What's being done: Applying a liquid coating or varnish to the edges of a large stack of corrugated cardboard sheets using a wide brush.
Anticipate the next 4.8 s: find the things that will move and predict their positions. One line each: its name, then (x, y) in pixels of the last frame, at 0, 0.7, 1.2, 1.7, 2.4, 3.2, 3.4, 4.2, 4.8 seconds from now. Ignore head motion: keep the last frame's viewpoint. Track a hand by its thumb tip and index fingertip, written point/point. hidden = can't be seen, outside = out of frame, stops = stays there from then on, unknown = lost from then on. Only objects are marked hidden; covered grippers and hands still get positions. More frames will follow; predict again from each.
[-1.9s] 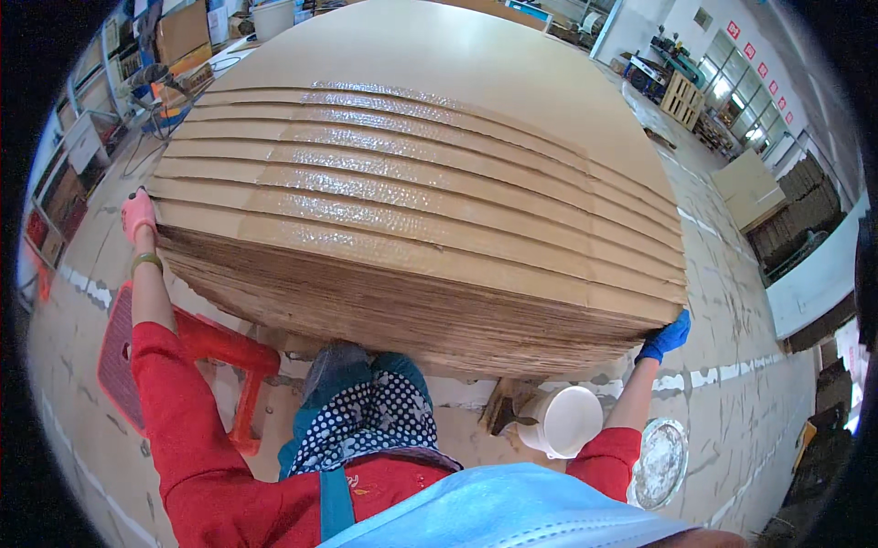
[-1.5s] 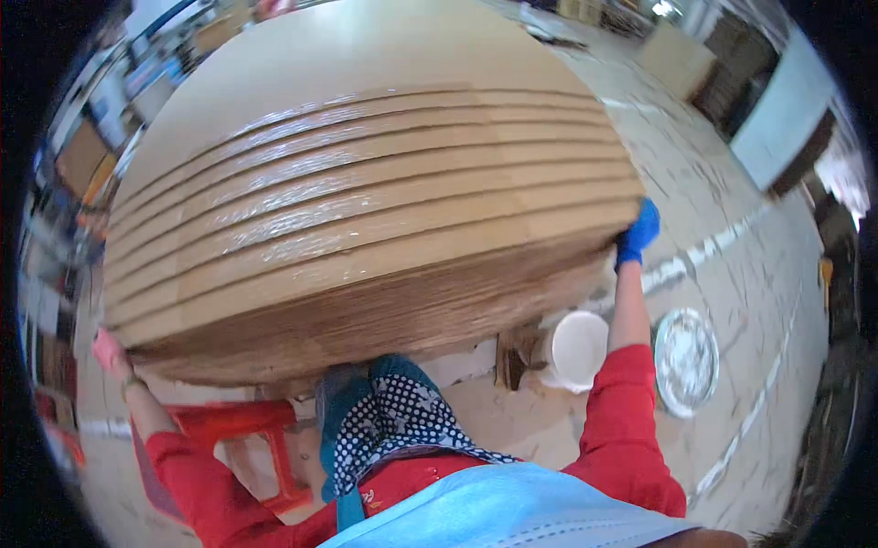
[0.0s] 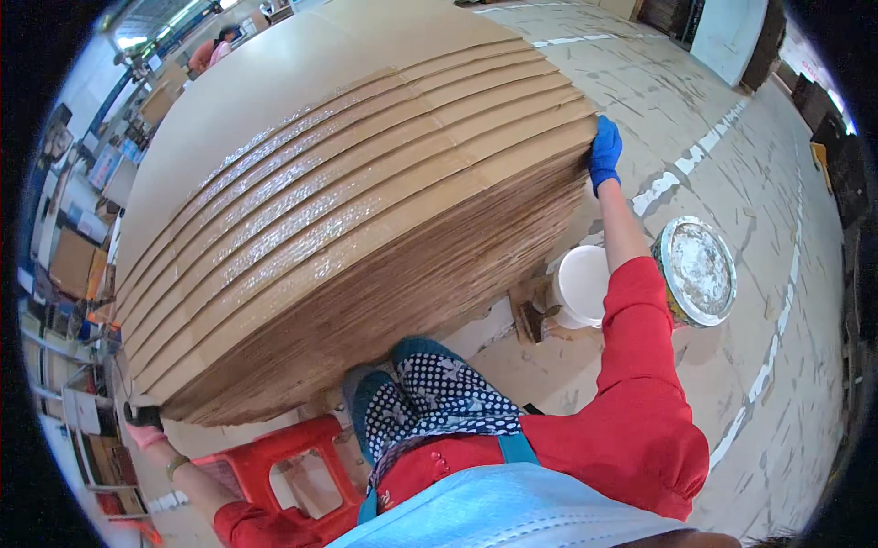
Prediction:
fanned bunch of brown cardboard sheets: (322, 151) (278, 196) (274, 216) (335, 229) (321, 259) (281, 207) (253, 199) (249, 189) (235, 200)
left hand: (132, 401)/(131, 393) (137, 380)/(123, 367) (111, 404)/(103, 392) (134, 403)/(119, 392) (127, 381)/(126, 384) (128, 372)/(128, 384) (132, 358)/(132, 367) (135, 359)/(133, 372) (137, 375)/(136, 386)
right hand: (601, 122)/(597, 121) (610, 111)/(601, 112) (608, 87)/(595, 88) (583, 109)/(589, 103) (568, 108)/(571, 110) (579, 96)/(592, 99) (593, 82)/(612, 84) (580, 87)/(589, 105) (593, 101)/(610, 121)

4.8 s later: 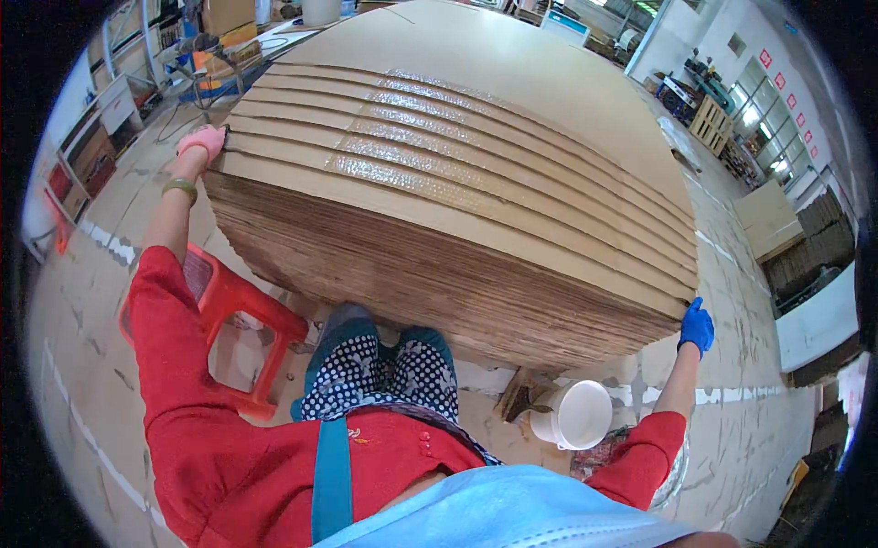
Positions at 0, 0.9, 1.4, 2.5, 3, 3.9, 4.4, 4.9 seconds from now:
fanned bunch of brown cardboard sheets: (473, 123) (509, 148) (503, 190) (490, 200) (492, 194) (482, 149) (475, 157) (490, 177)
left hand: (223, 129)/(207, 135) (218, 144)/(205, 124) (207, 140)/(200, 135) (212, 144)/(209, 144) (228, 136)/(221, 139) (216, 117)/(202, 118) (212, 125)/(205, 124) (197, 118)/(197, 128)
right hand: (699, 297)/(696, 319) (707, 299)/(699, 298) (696, 289)/(695, 298) (693, 287)/(693, 293) (700, 295)/(701, 301) (696, 278)/(695, 294) (695, 285)/(695, 293) (691, 280)/(691, 287)

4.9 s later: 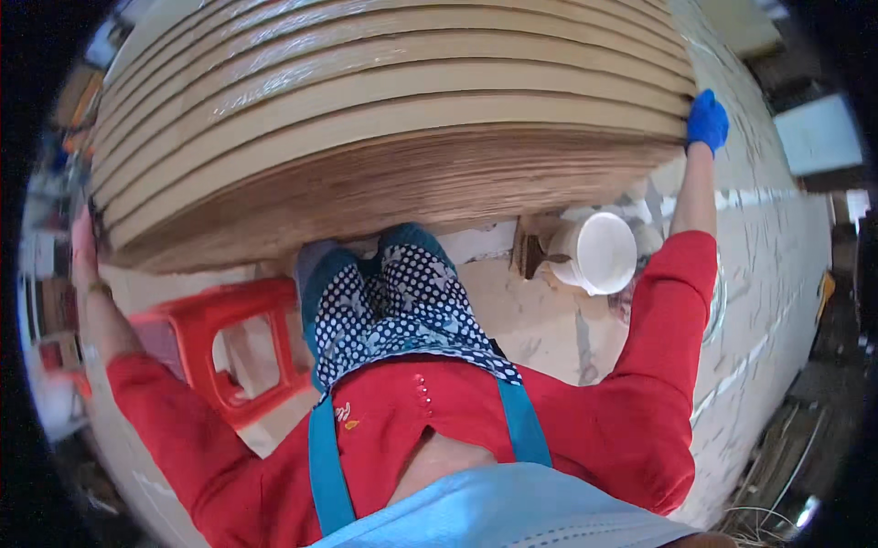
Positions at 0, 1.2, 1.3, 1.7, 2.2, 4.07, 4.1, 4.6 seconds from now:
fanned bunch of brown cardboard sheets: (377, 41) (405, 46) (405, 45) (395, 58) (395, 67) (332, 23) (332, 20) (364, 24)
left hand: (84, 207)/(92, 211) (85, 198)/(93, 205) (91, 199)/(95, 214) (91, 204)/(90, 219) (89, 206)/(93, 221) (106, 171)/(106, 187) (105, 174)/(105, 191) (107, 215)/(109, 219)
right hand: (698, 95)/(700, 103) (715, 120)/(721, 119) (709, 113)/(716, 114) (713, 106)/(712, 115) (714, 114)/(715, 114) (702, 83)/(703, 107) (701, 82)/(702, 106) (711, 113)/(715, 137)

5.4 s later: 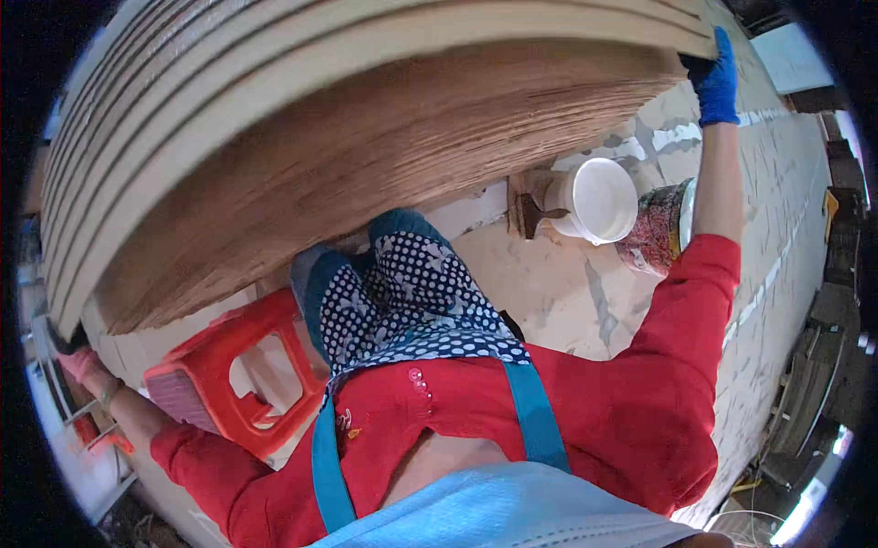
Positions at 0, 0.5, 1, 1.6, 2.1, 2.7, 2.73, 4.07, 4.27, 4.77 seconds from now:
fanned bunch of brown cardboard sheets: (268, 34) (316, 41) (309, 90) (281, 100) (283, 56) (318, 54) (319, 56) (272, 65) (287, 40) (244, 56)
left hand: (74, 323)/(66, 314) (79, 297)/(83, 311) (74, 318)/(76, 322) (85, 292)/(89, 308) (65, 306)/(70, 294) (83, 294)/(87, 305) (83, 289)/(88, 300) (83, 261)/(81, 272) (95, 222)/(100, 233) (67, 272)/(71, 260)
right hand: (686, 49)/(686, 39) (671, 23)/(674, 33) (651, 13)/(653, 16) (676, 40)/(687, 48) (683, 55)/(688, 35) (678, 32)/(679, 34) (676, 30)/(679, 33) (684, 20)/(689, 28) (684, 15)/(693, 41) outside

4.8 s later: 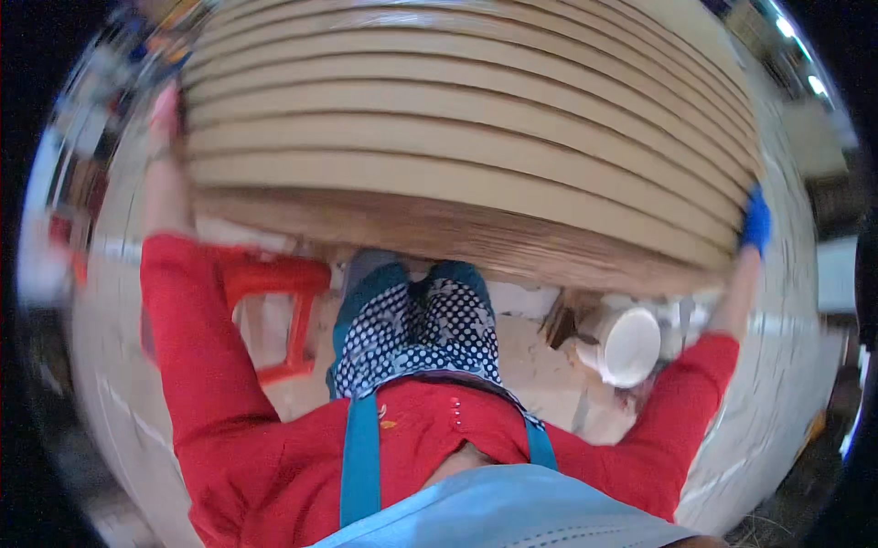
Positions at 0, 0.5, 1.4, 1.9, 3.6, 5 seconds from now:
fanned bunch of brown cardboard sheets: (473, 62) (493, 69) stops
wide wooden-handled brush: (567, 329) (567, 329) (565, 337) (635, 350) (689, 342) (420, 17)
left hand: (170, 82)/(180, 78) (198, 67)/(189, 82) (196, 73)/(181, 95) (197, 74)/(182, 94) (201, 65)/(181, 79) (227, 58)/(205, 59)
right hand: (756, 188)/(752, 188) (653, 299)/(659, 294) (562, 337)/(565, 337) (639, 356)/(639, 353) (672, 352)/(686, 339) outside

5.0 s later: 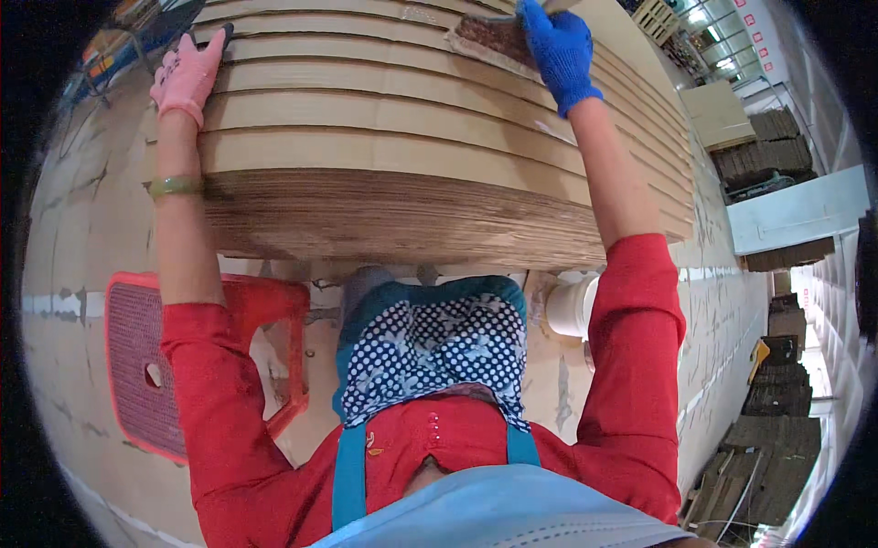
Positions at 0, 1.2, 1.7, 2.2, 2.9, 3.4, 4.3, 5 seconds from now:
wide wooden-handled brush: (501, 38) (440, 40) (432, 15) (443, 29) (485, 95) (560, 96) (638, 101) (651, 168)
left hand: (222, 35)/(181, 38) (216, 33)/(190, 32) (213, 26)/(195, 27) (210, 25)/(194, 29) (195, 47)/(182, 50) (196, 47)/(185, 43) (187, 51)/(179, 48) (187, 56)/(171, 52)
right hand: outside/(545, 30) (456, 6)/(472, 23) outside outside/(480, 15) (493, 47)/(496, 52) (578, 63)/(578, 72) (661, 97)/(651, 100) (670, 164)/(659, 158)

